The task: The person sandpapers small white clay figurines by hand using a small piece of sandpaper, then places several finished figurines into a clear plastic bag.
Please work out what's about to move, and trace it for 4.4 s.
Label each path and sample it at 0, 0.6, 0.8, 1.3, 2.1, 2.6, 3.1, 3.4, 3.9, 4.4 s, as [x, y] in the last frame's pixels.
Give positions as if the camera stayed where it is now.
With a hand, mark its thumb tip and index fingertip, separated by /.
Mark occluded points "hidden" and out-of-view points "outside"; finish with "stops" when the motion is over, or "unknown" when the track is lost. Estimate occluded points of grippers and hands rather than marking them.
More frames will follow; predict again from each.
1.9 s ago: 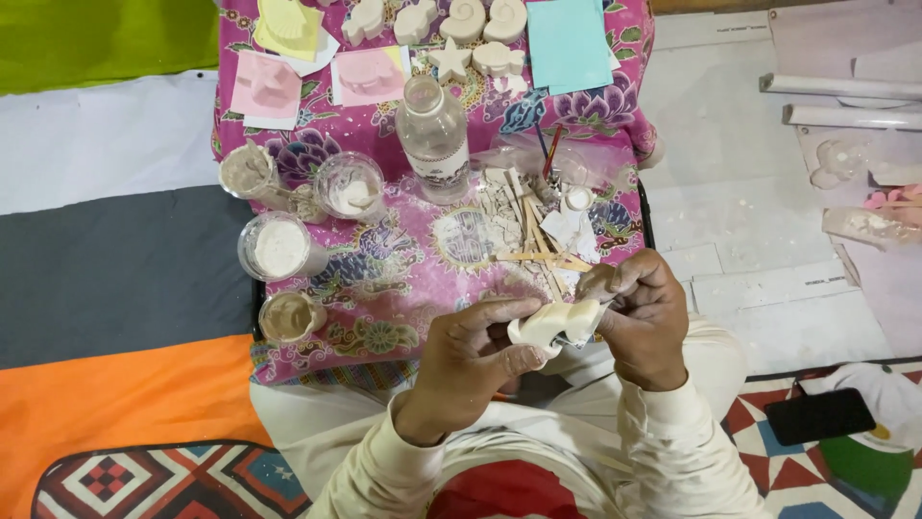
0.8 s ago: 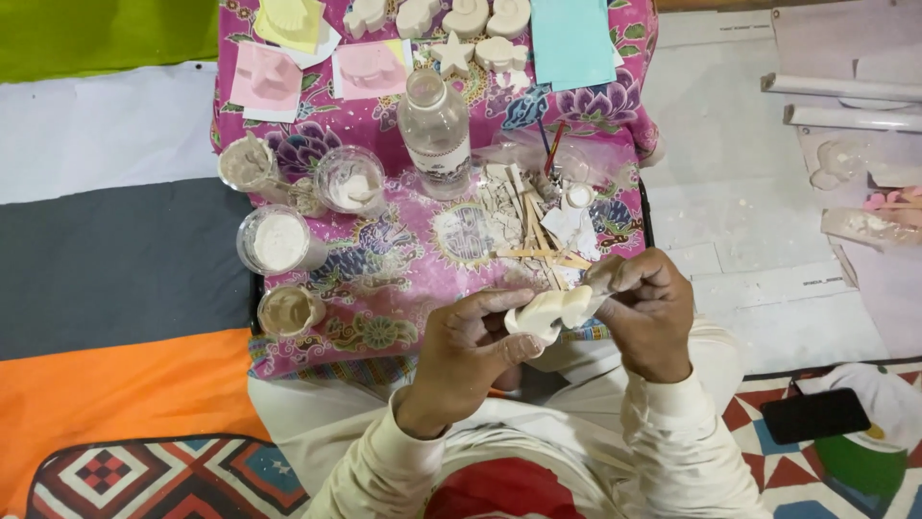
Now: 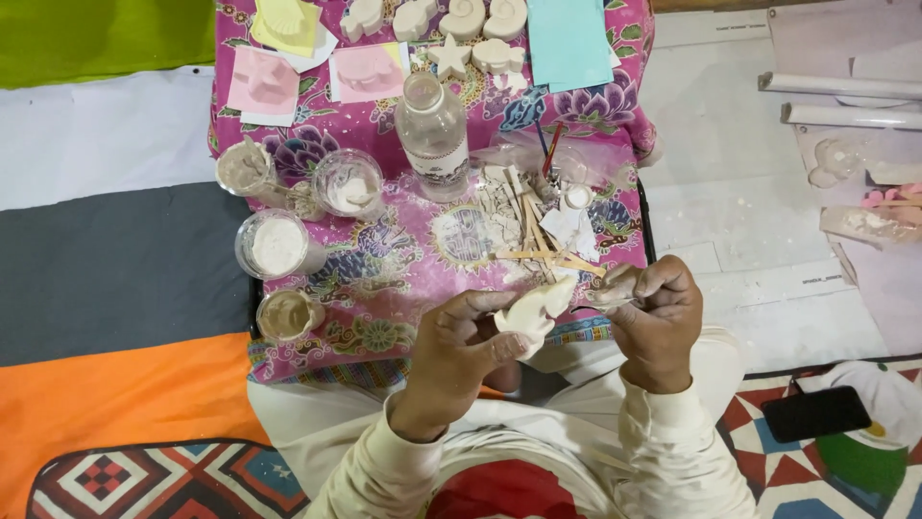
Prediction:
white seahorse figurine: [533, 314] [512, 301] [510, 301] [513, 293] [520, 293] [514, 294] stops
small grey sandpaper piece: [611, 298] [590, 302] [583, 299] [628, 276] [580, 304] [562, 303] [549, 296] [551, 302] [592, 324] [528, 338]
left hand: [518, 348]/[514, 302] [481, 312]/[524, 304] [482, 313]/[521, 304] [534, 332]/[497, 269] [528, 336]/[502, 271] [536, 339]/[506, 277] [535, 330]/[493, 267] [535, 331]/[491, 265] [526, 325]/[475, 264] [506, 344]/[464, 273]
right hand: [606, 306]/[649, 294] [601, 324]/[644, 319] [587, 323]/[620, 300] [633, 293]/[648, 277] [583, 322]/[601, 315] [566, 319]/[588, 319] [554, 314]/[573, 309] [553, 316]/[571, 312] [595, 340]/[617, 325] [549, 374]/[558, 362]

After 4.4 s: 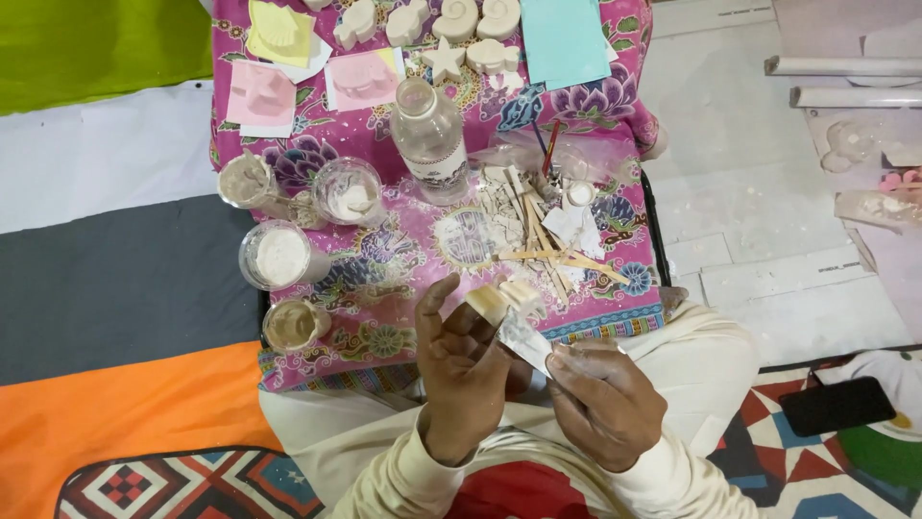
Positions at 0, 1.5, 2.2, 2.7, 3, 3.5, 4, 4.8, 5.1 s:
white seahorse figurine: [504, 300] [511, 304] [512, 304] [512, 310] [508, 305] [487, 291] [476, 280] [485, 283] [484, 282]
small grey sandpaper piece: [526, 343] [626, 298] [620, 303] [619, 306] [620, 300] [596, 292] [549, 289] [523, 278] [518, 281]
left hand: [504, 350]/[458, 280] [519, 340]/[488, 287] [525, 344]/[493, 286] [530, 345]/[502, 292] [529, 340]/[501, 290] [497, 317]/[489, 268] [452, 293]/[475, 245] [477, 302]/[480, 248] [481, 305]/[483, 253]
right hand: [548, 379]/[555, 367] [605, 320]/[609, 281] [605, 312]/[596, 300] [603, 316]/[596, 306] [603, 311]/[598, 301] [587, 303]/[576, 290] [555, 299]/[532, 283] [522, 280]/[525, 289] [518, 287]/[519, 299]

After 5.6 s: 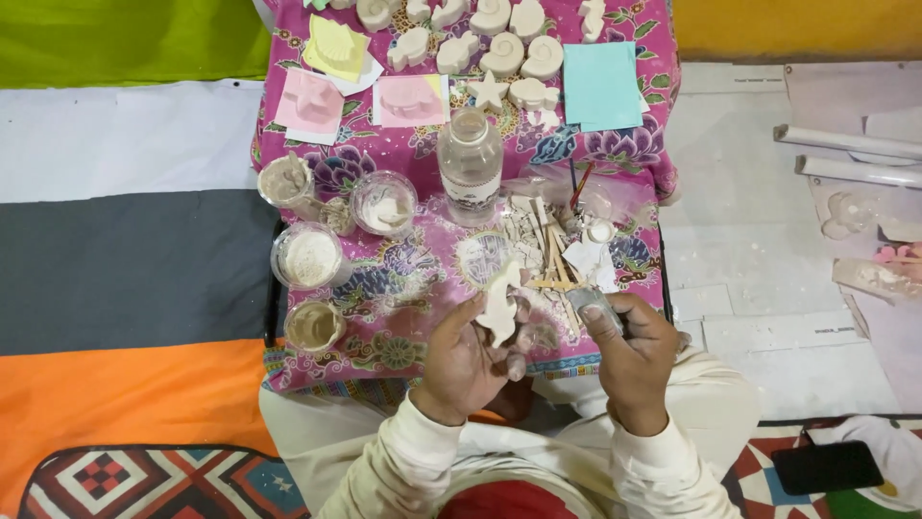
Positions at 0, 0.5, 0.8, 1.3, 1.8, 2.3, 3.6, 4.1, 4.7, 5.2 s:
white seahorse figurine: [500, 304] [501, 288] [485, 273] [470, 262] [468, 277] [465, 292] [455, 294] stops
small grey sandpaper piece: [591, 306] [579, 313] [569, 323] [563, 320] [562, 322] [564, 324] [550, 299] [534, 280] stops
clear plastic bag: [581, 190] [581, 190] [581, 190] [581, 190] [581, 190] [581, 190] [581, 190] [564, 191] [567, 170] [606, 157]
left hand: [479, 293]/[518, 286] [478, 286]/[501, 255] [466, 289]/[474, 256] [478, 277]/[455, 239] [430, 270]/[471, 249] [452, 274]/[491, 259] [483, 306]/[438, 279] [484, 305]/[437, 279] [485, 310]/[442, 288] [479, 309]/[441, 280]
right hand: [589, 304]/[587, 314] [581, 318]/[580, 312] [569, 331]/[572, 319] [563, 329]/[567, 320] [563, 328]/[569, 322] [564, 331]/[571, 325] [566, 310]/[564, 302] [530, 202]/[525, 194] [538, 157]/[538, 156] [667, 170]/[700, 146]

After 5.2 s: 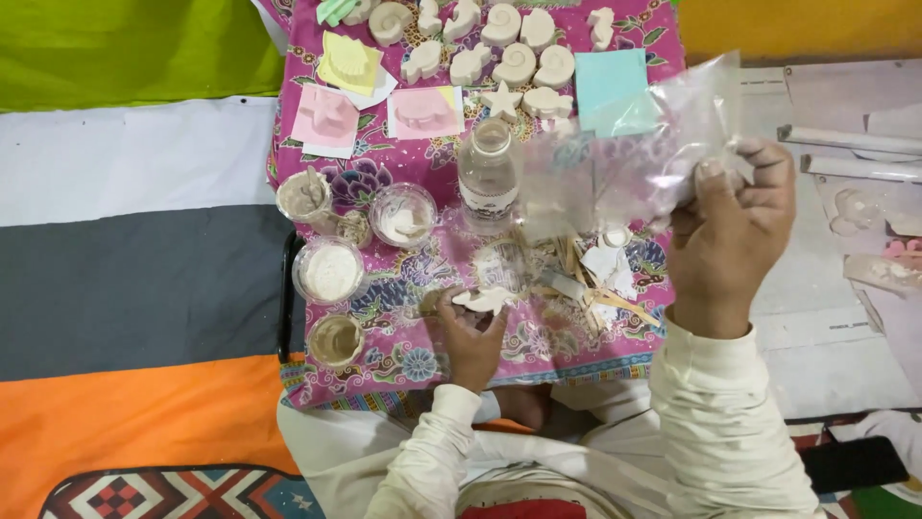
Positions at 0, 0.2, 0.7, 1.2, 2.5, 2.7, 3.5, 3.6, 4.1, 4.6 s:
white seahorse figurine: [484, 300] [469, 304] [461, 324] [479, 331] [457, 317] [456, 320] [460, 316] [475, 313] [518, 299] [565, 280]
clear plastic bag: [631, 161] [572, 240] [545, 277] [541, 288] [513, 275] [508, 279] [507, 275] [509, 278] [497, 259] [511, 266]
left hand: [507, 316]/[467, 288] [498, 314]/[450, 295] [490, 338]/[443, 303] [508, 357]/[469, 310] [483, 345]/[444, 288] [483, 345]/[444, 290] [492, 342]/[454, 289] [502, 342]/[467, 283] [533, 328]/[510, 268] [511, 292]/[483, 228]
right hand: [709, 171]/[742, 146] [651, 226]/[659, 224] [607, 280]/[614, 280] [604, 292]/[610, 294] [575, 283]/[573, 265] [580, 290]/[568, 274] [575, 281]/[580, 277] [582, 280]/[589, 272] [534, 306]/[522, 295] [581, 272]/[576, 260]

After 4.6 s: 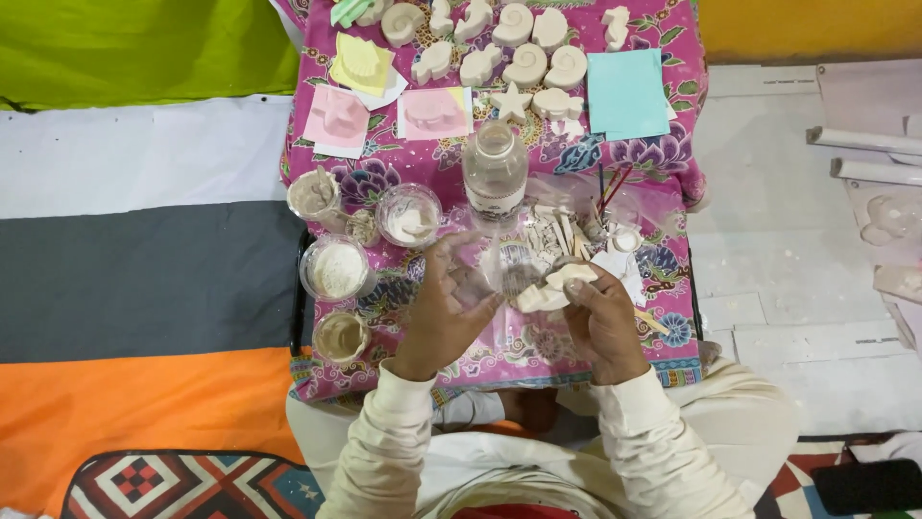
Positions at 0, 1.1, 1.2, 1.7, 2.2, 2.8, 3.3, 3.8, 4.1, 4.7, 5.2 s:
white seahorse figurine: [555, 288] [575, 225] [582, 203] [549, 162] [549, 159] [558, 153] [542, 176] [517, 195] [513, 205] [507, 196] [490, 186]
clear plastic bag: [497, 274] [489, 244] [489, 238] [495, 222] [489, 221] [495, 215] [497, 233] [497, 240] stops
left hand: [497, 300]/[470, 236] [481, 244]/[468, 272] [487, 239]/[466, 270] [490, 224]/[473, 234] [484, 210]/[474, 208] [480, 190]/[469, 186] [473, 188]/[486, 199] [469, 197]/[490, 208] [472, 193]/[495, 208] [517, 216]/[496, 189] [498, 214]/[477, 155]
right hand: [571, 281]/[567, 268] [588, 238]/[588, 207] [598, 208]/[602, 168] [560, 159]/[591, 121] [555, 168]/[577, 125] [557, 172]/[587, 134] [554, 181]/[563, 143] [506, 196]/[517, 168] [510, 207]/[512, 185] [509, 184]/[521, 161] [522, 193]/[521, 192]

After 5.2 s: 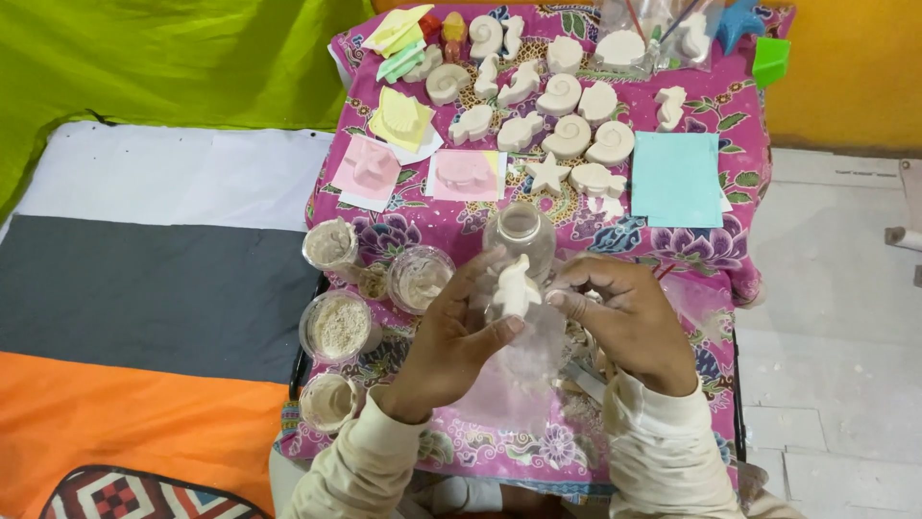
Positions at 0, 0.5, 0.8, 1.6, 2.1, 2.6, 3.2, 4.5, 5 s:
white seahorse figurine: [514, 288] [521, 327] [514, 292] [514, 305] [509, 297] [531, 289] [558, 283] [559, 272] [545, 274]
clear plastic bag: [519, 353] [522, 389] [517, 352] [531, 308] [528, 289] [576, 235] [609, 224] [586, 221] [605, 251]
left hand: [519, 324]/[504, 251] [534, 357]/[541, 299] [527, 325]/[522, 265] [504, 257]/[513, 254] [514, 237]/[520, 232] [505, 282]/[455, 233] [505, 319]/[485, 273] [557, 304]/[523, 215] [535, 308]/[507, 243]
right hand: [550, 301]/[549, 299] [547, 298]/[548, 302] [562, 282]/[556, 242] [561, 279]/[567, 289] [511, 331]/[519, 262] [545, 298]/[551, 256] [569, 282]/[589, 259] [572, 288]/[587, 238] [584, 279]/[584, 248]

